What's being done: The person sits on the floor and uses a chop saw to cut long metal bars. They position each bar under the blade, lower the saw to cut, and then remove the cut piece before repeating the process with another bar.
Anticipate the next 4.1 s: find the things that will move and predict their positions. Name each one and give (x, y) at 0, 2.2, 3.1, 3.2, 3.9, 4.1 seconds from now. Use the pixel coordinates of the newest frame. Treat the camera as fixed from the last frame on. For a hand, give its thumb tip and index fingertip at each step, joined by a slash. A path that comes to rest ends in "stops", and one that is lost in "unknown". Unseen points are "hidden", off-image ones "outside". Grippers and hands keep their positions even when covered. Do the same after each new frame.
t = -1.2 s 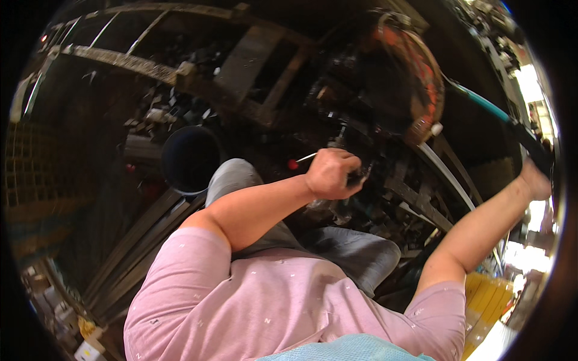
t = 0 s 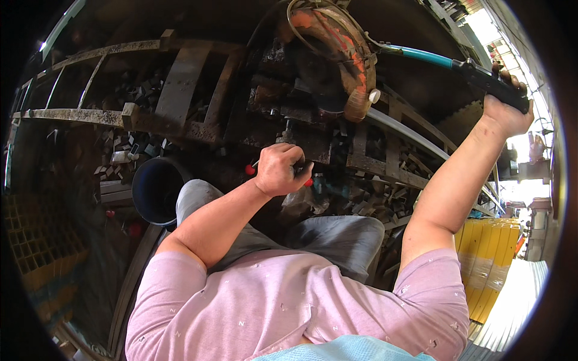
orange chop saw head with teal lever: (334, 59) hidden (312, 10) stops
vise handle with three red knobs: (282, 162) (284, 153) (284, 148) (282, 148) (280, 156) (275, 151)
small metal offcut: hidden (287, 93) (268, 73) (206, 53) hidden hidden
left hand: (307, 166)/(297, 165) (317, 174)/(303, 171) (319, 171)/(308, 164) (317, 171)/(308, 162) (304, 166)/(297, 159) (297, 166)/(297, 148)

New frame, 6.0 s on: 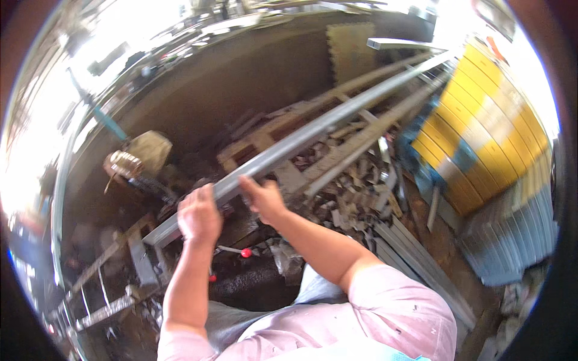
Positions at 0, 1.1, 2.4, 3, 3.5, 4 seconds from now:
long square metal bar: (303, 137) (260, 214) (198, 196) (187, 208) (184, 212) (168, 224)
left hand: (212, 208)/(209, 186) (135, 297)/(130, 284) (157, 238)/(155, 226) (138, 249)/(136, 239) (161, 238)/(159, 227) (129, 256)/(124, 248)
right hand: (242, 177)/(246, 190) (345, 151)/(328, 152) (256, 151)/(258, 160) (257, 151)/(260, 157) (261, 154)/(264, 159) (256, 161)/(260, 164)

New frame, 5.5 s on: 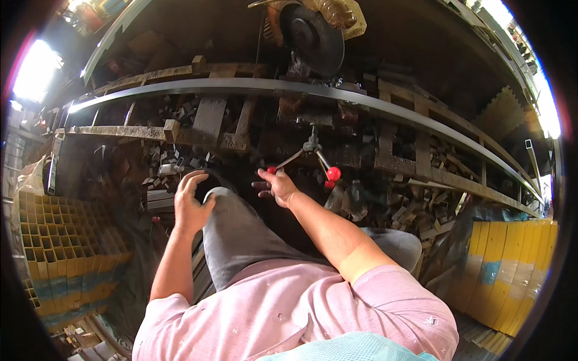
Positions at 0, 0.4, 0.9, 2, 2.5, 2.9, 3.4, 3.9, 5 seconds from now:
orange chop saw head with teal lever: (314, 29) (314, 29) (314, 29) hidden hidden hidden (328, 39) stops
vise handle with three red knobs: (310, 155) (308, 152) (313, 152) (325, 155) (320, 155) (315, 153) stops
left hand: (208, 193)/(203, 174) (284, 145)/(273, 141) (302, 162)/(289, 165) (321, 180)/(313, 179) (317, 182)/(306, 179) (311, 181)/(295, 173) (309, 177)/(287, 172) (308, 176)/(280, 175) (306, 174)/(279, 174)
right hand: (260, 167)/(261, 170) (306, 169)/(325, 159) (324, 176)/(341, 172) unknown

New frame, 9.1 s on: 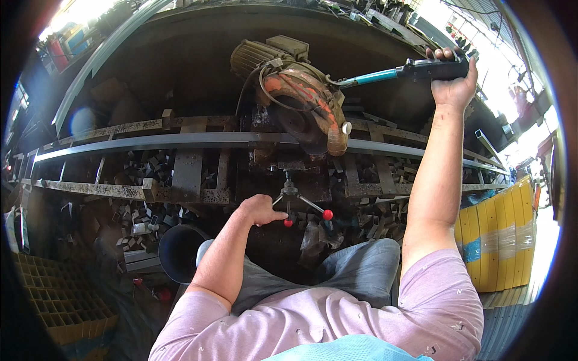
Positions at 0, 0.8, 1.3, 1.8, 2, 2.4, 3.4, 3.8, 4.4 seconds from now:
orange chop saw head with teal lever: (298, 97) (299, 98) (304, 104) (298, 90) (288, 84) (277, 75) stops
vise handle with three red knobs: (290, 195) (290, 196) (287, 196) (289, 197) (287, 197) (288, 199) (280, 195) (274, 196) (287, 197)
left hand: (287, 217)/(263, 220) (286, 218)/(262, 221) (284, 217)/(261, 217) (285, 219)/(265, 209) (286, 220)/(265, 212) (289, 223)/(267, 217) (271, 212)/(256, 205) (274, 206)/(268, 207) (260, 217)/(256, 217)
right hand: (473, 60)/(454, 50) (470, 63)/(453, 57) (472, 85)/(457, 77) outside outside outside (293, 211)/(304, 208) (278, 220)/(274, 206) (301, 194)/(305, 189)

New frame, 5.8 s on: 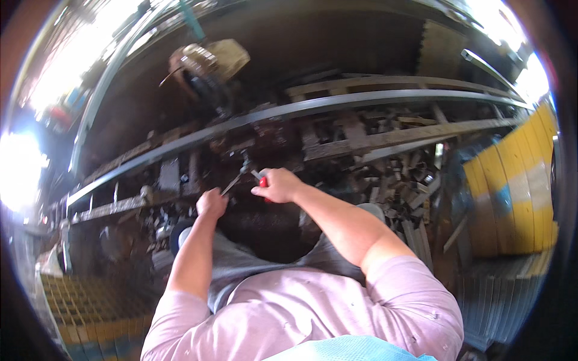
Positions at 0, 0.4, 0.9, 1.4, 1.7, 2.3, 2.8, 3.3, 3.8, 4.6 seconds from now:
long square metal bar: (248, 119) (248, 119) (241, 128) (243, 126) (362, 97) stops
square metal bar section: hidden hidden hidden hidden (157, 147) (146, 195) (148, 188) (94, 215) (152, 335) (127, 328)
left hand: (226, 197)/(219, 197) (235, 208)/(224, 203) (182, 146)/(186, 149) (179, 142)/(181, 146) (163, 138)/(165, 141) (138, 189)/(147, 182) (144, 196)/(160, 178) (75, 291)/(64, 254) (142, 360)/(141, 344) outside/(96, 343)
right hand: (254, 192)/(265, 184) (248, 189)/(252, 171) (257, 179)/(263, 174) (264, 179)/(268, 174) (263, 174)/(266, 165) (259, 183)/(254, 162) (334, 166)/(327, 150) (311, 144)/(306, 130) (238, 182)/(228, 171) (263, 161)/(248, 151)

